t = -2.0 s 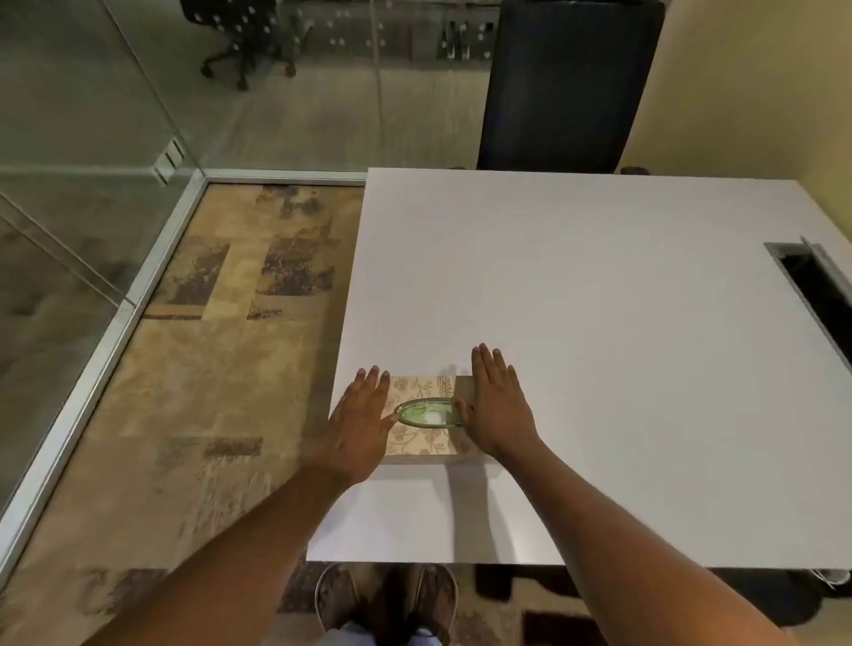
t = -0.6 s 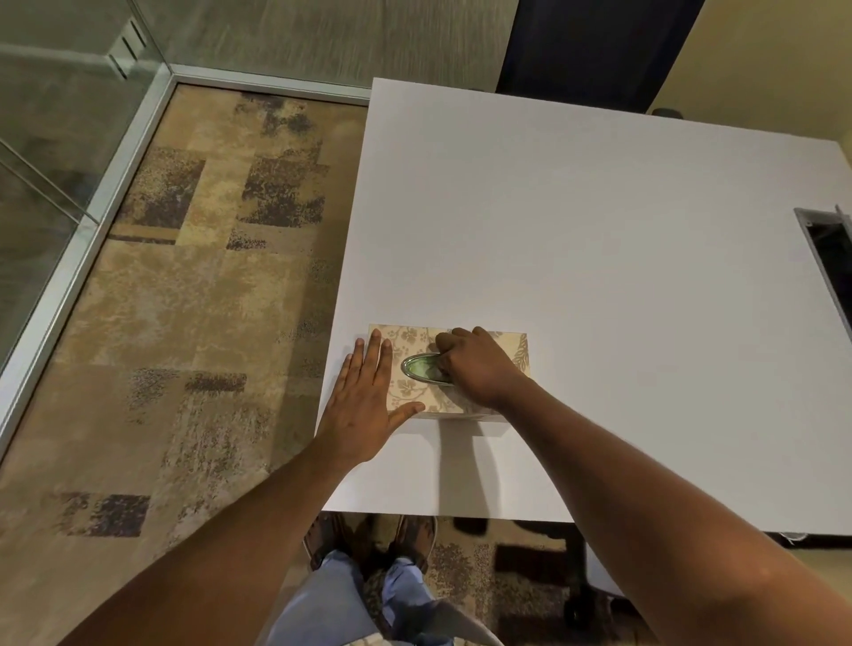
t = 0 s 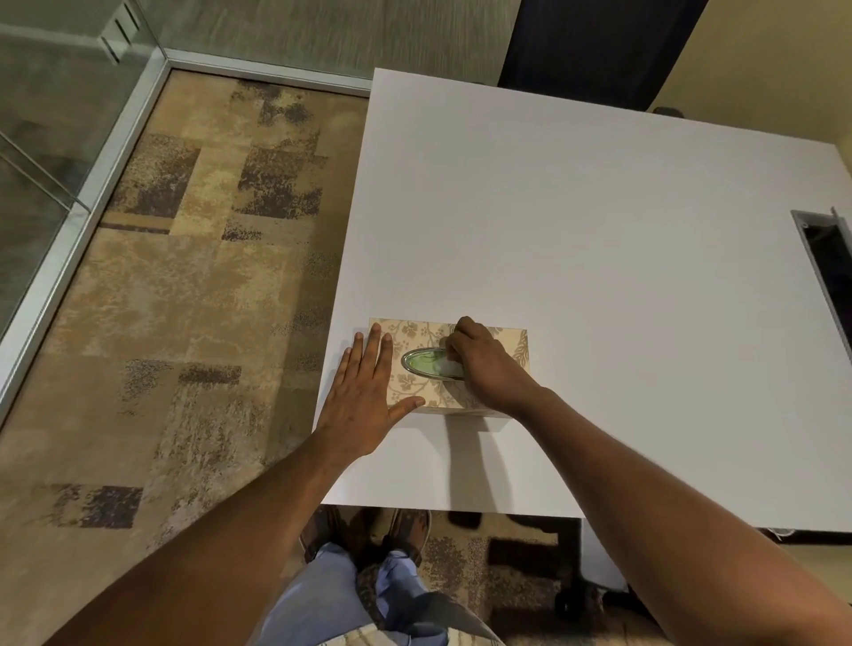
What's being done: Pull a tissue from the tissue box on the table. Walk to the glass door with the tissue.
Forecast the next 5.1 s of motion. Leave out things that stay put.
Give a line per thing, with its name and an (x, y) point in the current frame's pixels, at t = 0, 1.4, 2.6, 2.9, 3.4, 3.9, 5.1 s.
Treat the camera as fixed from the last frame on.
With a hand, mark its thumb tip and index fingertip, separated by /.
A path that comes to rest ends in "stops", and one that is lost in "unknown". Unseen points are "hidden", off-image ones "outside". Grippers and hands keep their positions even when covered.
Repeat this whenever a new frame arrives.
white tissue: hidden (350, 289) outside outside hidden hidden hidden
left hand: (420, 395)/(385, 337) (351, 288)/(340, 282) outside outside unknown
right hand: (456, 361)/(455, 363) (378, 281)/(368, 282) outside outside unknown

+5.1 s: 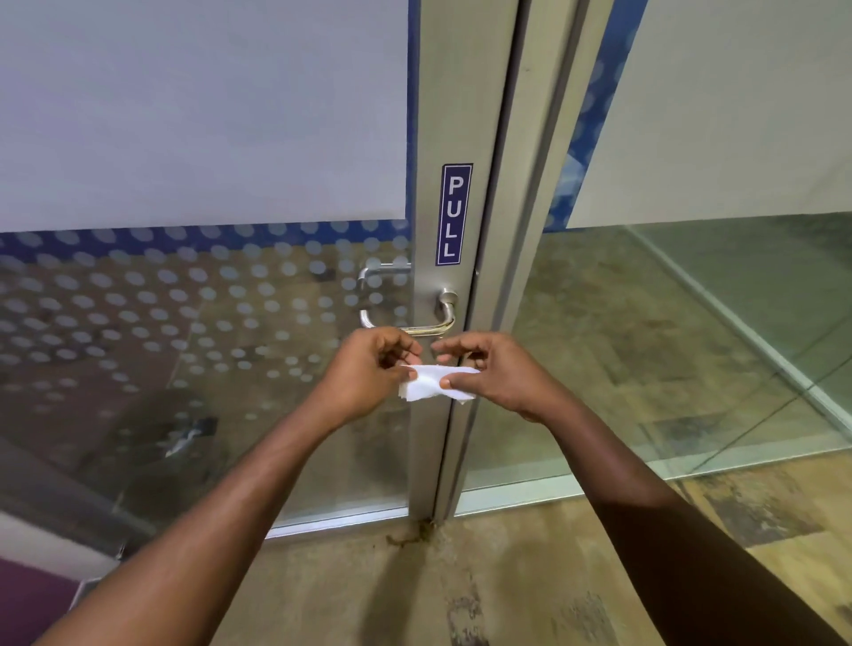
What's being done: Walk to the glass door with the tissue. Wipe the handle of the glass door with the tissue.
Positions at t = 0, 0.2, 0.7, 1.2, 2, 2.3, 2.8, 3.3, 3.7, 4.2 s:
white tissue: (434, 382) (435, 373) (440, 334) (466, 304) (442, 302) (439, 308) (440, 318) (440, 320) (434, 320) (407, 323)
left hand: (410, 376)/(421, 358) (408, 363)/(423, 346) (391, 293)/(388, 259) (322, 221)/(311, 165) (330, 226)/(308, 170) stops
right hand: (442, 388)/(433, 350) (444, 372)/(435, 368) (453, 327)/(435, 325) (483, 309)/(469, 309) (456, 321)/(447, 301) (455, 329)/(444, 313) (437, 332)/(438, 337) (445, 353)/(436, 334) (457, 351)/(436, 315) (412, 347)/(405, 325)

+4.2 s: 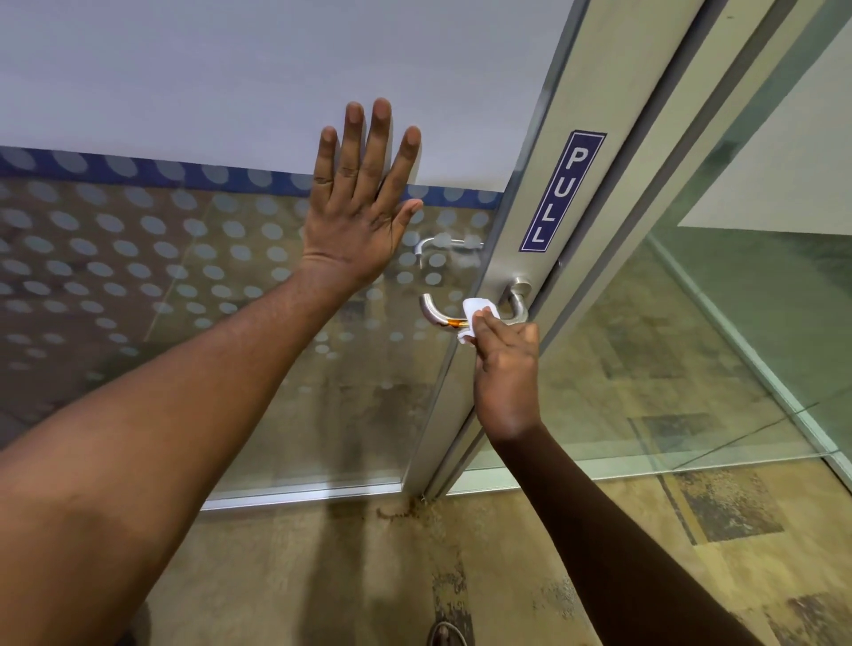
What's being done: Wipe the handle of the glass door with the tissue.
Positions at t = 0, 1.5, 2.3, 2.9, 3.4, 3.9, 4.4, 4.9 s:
white tissue: (477, 314) hidden (456, 305) (556, 301) (536, 307) (524, 317) (508, 331) (424, 320)
right hand: (479, 342)/(473, 316) (407, 308)/(399, 314) (473, 314)/(476, 294) (563, 325)/(569, 301) (551, 310)/(539, 295) (538, 316)/(523, 301) (515, 327)/(512, 315) (436, 326)/(428, 313)

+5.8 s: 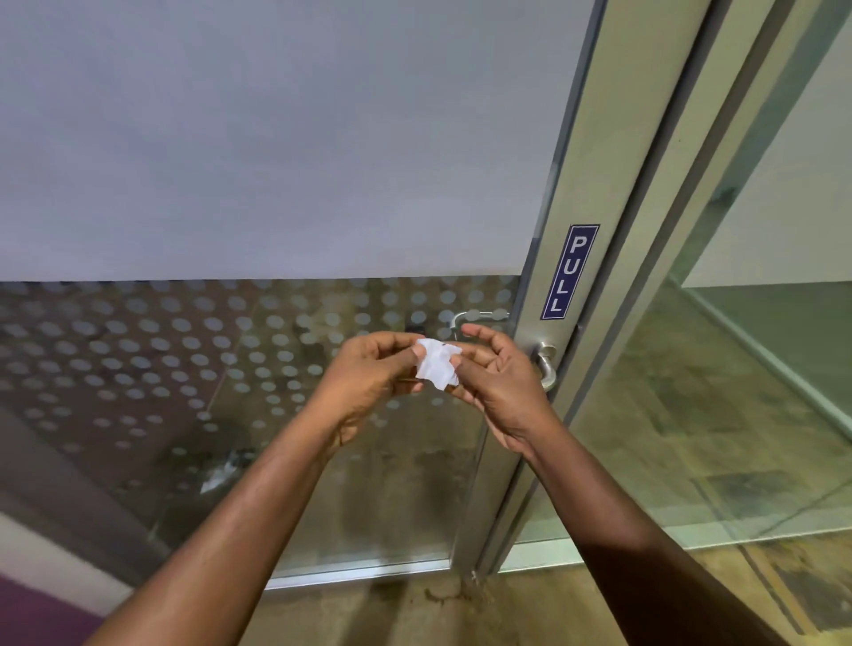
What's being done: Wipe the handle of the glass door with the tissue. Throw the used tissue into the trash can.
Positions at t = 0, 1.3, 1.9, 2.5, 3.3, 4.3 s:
white tissue: (437, 362) (428, 406) (346, 453) (291, 483) outside outside
left hand: (419, 352)/(428, 345) (388, 415)/(397, 404) (320, 457)/(317, 458) (277, 493)/(280, 490) outside outside
right hand: (450, 359)/(460, 328) (464, 408)/(457, 394) (367, 441)/(383, 441) (311, 466)/(306, 468) outside outside

